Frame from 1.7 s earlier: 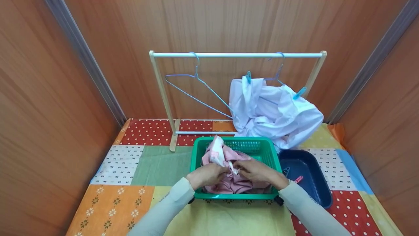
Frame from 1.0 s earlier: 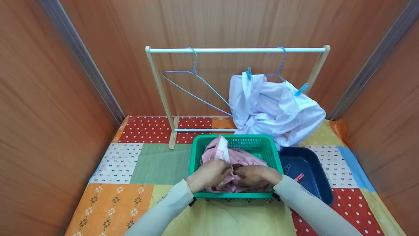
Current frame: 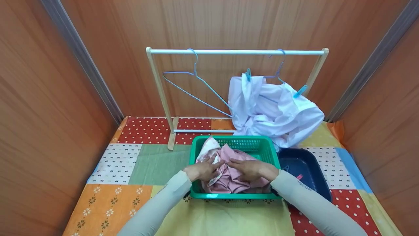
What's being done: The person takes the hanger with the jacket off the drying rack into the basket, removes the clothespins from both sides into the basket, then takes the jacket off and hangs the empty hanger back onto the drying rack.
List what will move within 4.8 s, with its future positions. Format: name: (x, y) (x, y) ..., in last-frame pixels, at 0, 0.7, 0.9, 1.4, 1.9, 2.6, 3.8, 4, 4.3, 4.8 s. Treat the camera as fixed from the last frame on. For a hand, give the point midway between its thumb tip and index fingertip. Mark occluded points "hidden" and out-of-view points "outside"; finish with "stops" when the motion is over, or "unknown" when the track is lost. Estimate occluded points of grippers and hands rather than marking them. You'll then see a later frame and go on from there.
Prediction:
left hand: (220, 167) (211, 189) (214, 186) (220, 169) (207, 159) (187, 166) (189, 170) stops
right hand: (228, 171) (226, 174) (227, 175) (226, 170) (235, 160) (250, 146) (300, 105) (301, 104) (301, 102) (306, 104)

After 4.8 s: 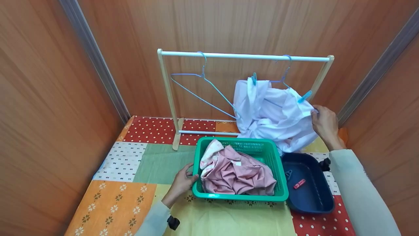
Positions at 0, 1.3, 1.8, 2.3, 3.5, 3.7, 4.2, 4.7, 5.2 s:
white jacket: (274, 116) (271, 112) (270, 108) (268, 116) (257, 127) (256, 127) (254, 130) (252, 130) (248, 130)
purple wire hanger: (283, 81) (283, 75) (286, 71) (275, 85) (255, 111) (253, 113) (247, 119) (244, 122) (241, 122)
blue clothespin: (304, 97) (304, 94) (306, 92) (299, 102) (280, 123) (278, 124) (273, 129) (270, 132) (269, 130)
blue clothespin: (254, 79) (253, 70) (254, 65) (245, 80) (228, 109) (227, 112) (222, 119) (217, 123) (213, 119)
right hand: (310, 109) (305, 108) (307, 106) (302, 116) (285, 135) (284, 136) (279, 140) stops

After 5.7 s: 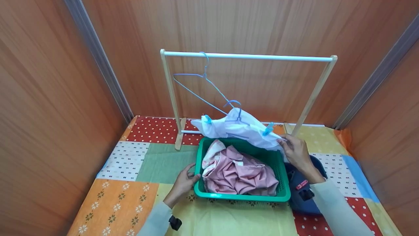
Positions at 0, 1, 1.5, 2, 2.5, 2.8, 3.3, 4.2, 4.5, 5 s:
white jacket: (243, 130) (238, 136) (240, 143) (239, 146) stops
purple wire hanger: (238, 122) (241, 128) (240, 139) (239, 143) stops
blue clothespin: (268, 130) (271, 133) (268, 144) (265, 150) (262, 152) (262, 152) (260, 152) (263, 152) stops
blue clothespin: (208, 119) (205, 129) (205, 143) (206, 149) (205, 150) (205, 150) (204, 152) stops
left hand: (194, 169) (195, 169) (194, 169) (195, 170) (192, 171) (185, 164) (187, 158) (195, 158) stops
right hand: (275, 139) (278, 142) (272, 152) (268, 157) (265, 159) (265, 160) (264, 160) (268, 160) (268, 160) (268, 154)

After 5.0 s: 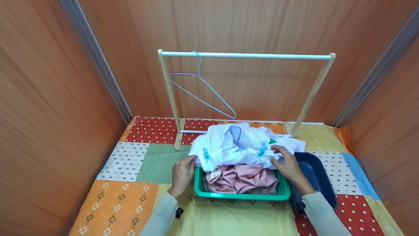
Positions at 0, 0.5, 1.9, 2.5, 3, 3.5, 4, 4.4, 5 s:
blue clothespin: (263, 150) (263, 150) (265, 147) (285, 143) (299, 145) (300, 152) hidden hidden hidden
right hand: (267, 153) (263, 146) (264, 143) (282, 138) (292, 144) (296, 151) (297, 152) (288, 144) (267, 144)

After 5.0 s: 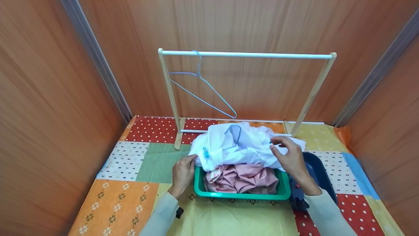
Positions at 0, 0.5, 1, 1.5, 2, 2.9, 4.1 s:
blue clothespin: (206, 153) (206, 153) (206, 153) (206, 153) (207, 151) (208, 153) (242, 145)
right hand: (267, 143) (243, 148) (221, 150) (205, 151) (200, 151) (202, 151) (237, 146)

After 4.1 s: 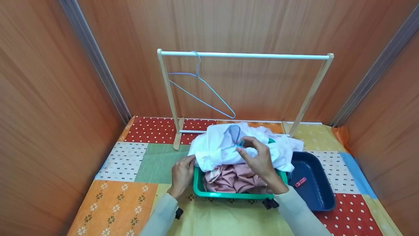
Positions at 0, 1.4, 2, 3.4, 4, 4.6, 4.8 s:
blue clothespin: (241, 145) (305, 155) (308, 162) (298, 170) stops
right hand: (236, 145) (300, 153) (303, 160) (252, 149) (241, 148) (242, 150) (244, 150)

